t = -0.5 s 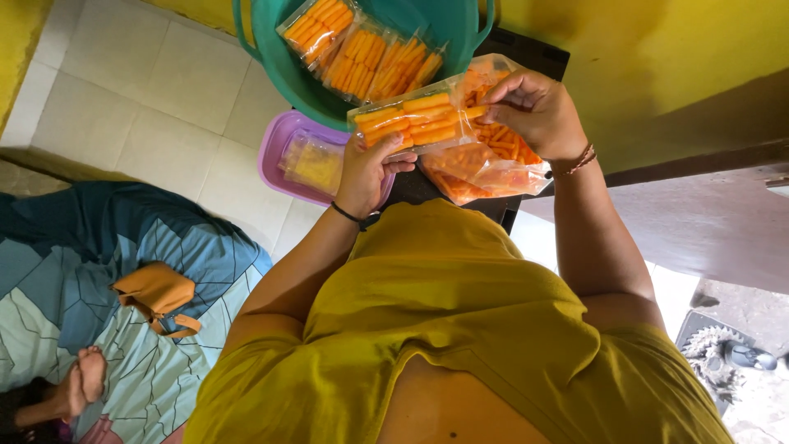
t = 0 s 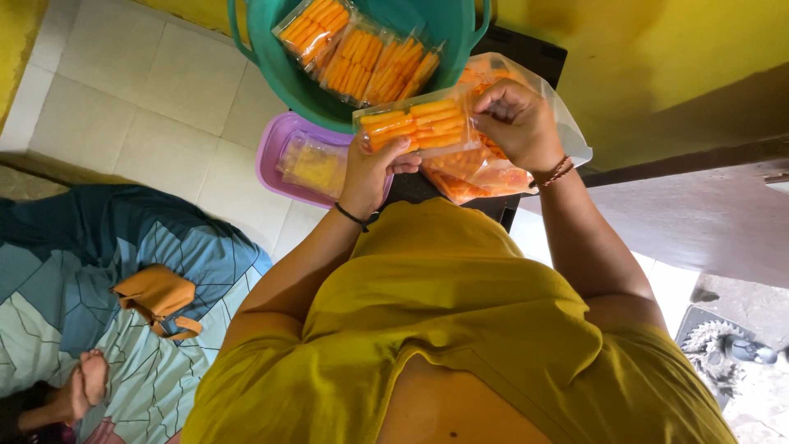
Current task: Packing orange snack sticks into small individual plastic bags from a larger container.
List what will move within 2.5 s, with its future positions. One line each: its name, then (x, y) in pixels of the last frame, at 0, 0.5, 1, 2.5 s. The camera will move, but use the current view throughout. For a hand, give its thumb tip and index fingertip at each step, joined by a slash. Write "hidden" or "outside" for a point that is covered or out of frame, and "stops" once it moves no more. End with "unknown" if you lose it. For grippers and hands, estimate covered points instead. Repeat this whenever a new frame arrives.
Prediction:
small clear bag of orange snack sticks: (413, 126) (408, 123) (405, 129) (389, 56)
left hand: (408, 137)/(403, 141) (402, 138)/(395, 125) (401, 145)/(394, 137) (219, 175)/(227, 166)
right hand: (472, 116)/(479, 113) (480, 121)/(468, 111) (469, 134)/(459, 123) (386, 11)/outside

